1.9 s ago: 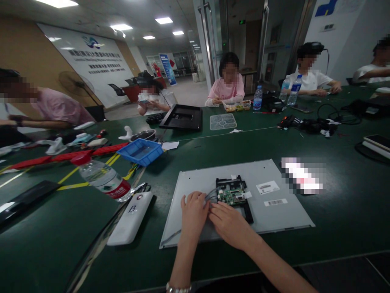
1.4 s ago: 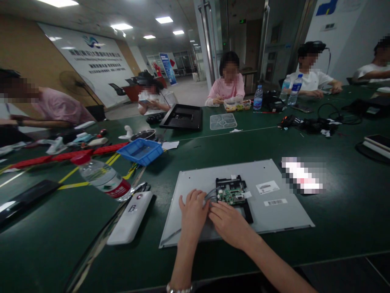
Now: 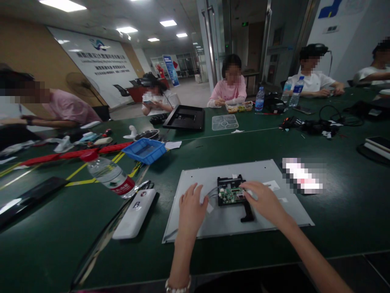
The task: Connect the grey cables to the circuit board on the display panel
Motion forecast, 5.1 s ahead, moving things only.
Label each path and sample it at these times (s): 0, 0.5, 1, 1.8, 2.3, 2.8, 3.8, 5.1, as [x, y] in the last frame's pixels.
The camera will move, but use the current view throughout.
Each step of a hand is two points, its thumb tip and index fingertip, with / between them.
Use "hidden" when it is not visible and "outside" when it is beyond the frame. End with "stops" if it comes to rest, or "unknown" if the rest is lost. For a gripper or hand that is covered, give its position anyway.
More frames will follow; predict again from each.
small white tape piece: [249, 193] [247, 193] [254, 187] [255, 187] [255, 186] [255, 186] [256, 185] [247, 193]
left hand: [205, 197]/[204, 186] [233, 176]/[234, 171] [234, 176]/[233, 174] [227, 172]/[228, 169] [234, 187]/[236, 175] [235, 189]/[236, 179] stops
right hand: [246, 194]/[239, 188] [252, 191]/[248, 190] [258, 185]/[254, 186] [258, 188]/[254, 182] [260, 185]/[256, 185] [260, 184]/[256, 184] [260, 185]/[257, 184] [249, 191]/[246, 192]

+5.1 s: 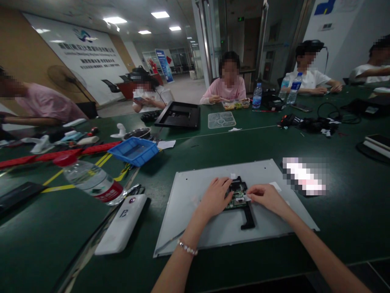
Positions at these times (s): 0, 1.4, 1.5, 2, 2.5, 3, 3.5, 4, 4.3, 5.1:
small white tape piece: [248, 197] [247, 197] [246, 197] [247, 197] [247, 198] [256, 191] stops
small white tape piece: [233, 176] [233, 176] [233, 176] [233, 176] [233, 176] [233, 176] [233, 176] [232, 174] [250, 173] [255, 180]
left hand: [233, 192]/[235, 181] [244, 203]/[249, 199] [244, 203]/[249, 199] [245, 203]/[251, 197] [244, 204]/[248, 195] [244, 205]/[247, 192] [238, 191]/[233, 183] [231, 189]/[230, 188] [231, 189]/[229, 187] [230, 188]/[230, 184]
right hand: [250, 196]/[247, 196] [250, 197]/[247, 195] [251, 197]/[247, 196] [251, 198]/[248, 196] [251, 196]/[250, 197] [261, 188]/[260, 189] [244, 178]/[240, 175] [236, 174]/[230, 173] [250, 170]/[248, 170] [260, 193]/[256, 189]

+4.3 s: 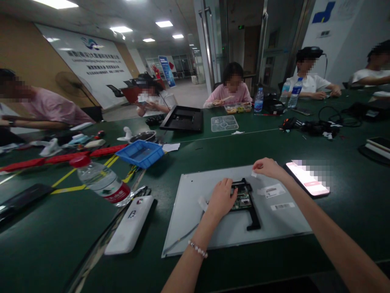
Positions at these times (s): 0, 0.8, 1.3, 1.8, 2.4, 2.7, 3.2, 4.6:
small white tape piece: [254, 174] [260, 181] stops
right hand: [254, 171]/[252, 171] [265, 193]/[260, 190] [263, 184]/[260, 181] [263, 184]/[257, 183] [262, 186]/[257, 182] [262, 185]/[257, 183] [265, 189]/[260, 185] [263, 182]/[258, 181]

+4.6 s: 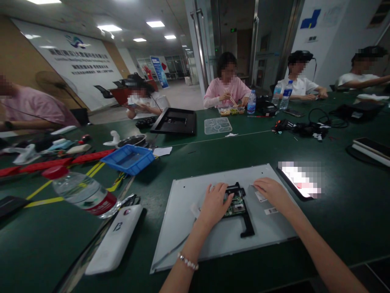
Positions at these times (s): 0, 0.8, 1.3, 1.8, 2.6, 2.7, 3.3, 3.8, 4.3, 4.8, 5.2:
small white tape piece: [257, 195] [257, 195] [257, 195] [257, 195] [257, 195] [257, 195] [257, 195] [257, 195] [260, 196] [247, 205] [246, 207]
small white tape piece: [253, 185] [253, 187] [252, 188] [251, 185] [229, 185] stops
left hand: [232, 194]/[231, 188] [231, 195]/[230, 189] [233, 199]/[233, 188] [229, 220]/[222, 182] [225, 222]/[222, 184] [226, 221]/[222, 184] [226, 222]/[221, 183] [226, 222]/[221, 184] [226, 222]/[221, 183] [237, 209]/[245, 196] [240, 209]/[250, 206]
right hand: [257, 187]/[253, 185] [263, 190]/[259, 188] [257, 192]/[253, 186] [257, 189]/[251, 187] [234, 188]/[230, 189] [234, 187]/[230, 188] [232, 187]/[230, 188] [261, 188]/[255, 181] [264, 192]/[261, 191] [251, 200]/[250, 199] [249, 204]/[250, 202]

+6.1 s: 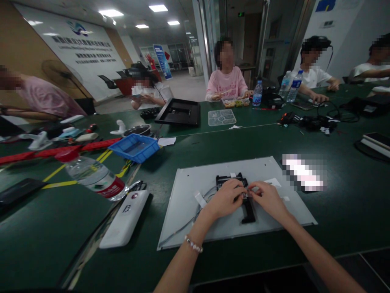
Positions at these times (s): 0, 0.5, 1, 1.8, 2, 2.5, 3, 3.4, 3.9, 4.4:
small white tape piece: [247, 195] [248, 193] [248, 193] [247, 194] [247, 193] [252, 187] [258, 187] stops
small white tape piece: [233, 175] [233, 175] [233, 175] [233, 175] [233, 175] [233, 175] [233, 175] [233, 175] [247, 172] [247, 172]
left hand: [242, 197]/[250, 195] [243, 197]/[249, 194] [243, 197]/[249, 193] [243, 197]/[249, 194] [243, 197]/[249, 193] [237, 190]/[244, 183] [212, 185]/[215, 175] [226, 193]/[223, 173] [218, 188]/[217, 171] [214, 184]/[214, 171]
right hand: [252, 193]/[248, 191] [253, 191]/[249, 189] [252, 193]/[248, 191] [252, 194]/[248, 192] [252, 192]/[248, 190] [258, 187]/[254, 186] [261, 182]/[257, 179] [231, 176]/[229, 170] [252, 174]/[247, 174] [254, 175]/[247, 173]

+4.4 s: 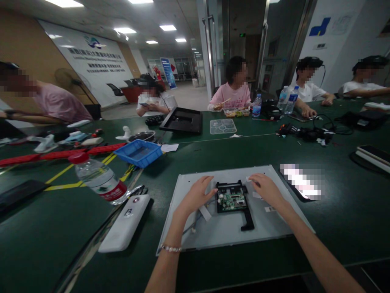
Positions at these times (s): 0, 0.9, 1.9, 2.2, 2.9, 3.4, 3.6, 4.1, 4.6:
left hand: [216, 190]/[215, 177] [204, 195]/[204, 190] [205, 194]/[207, 194] [206, 194]/[207, 194] [201, 199]/[205, 196] [202, 194]/[206, 193] stops

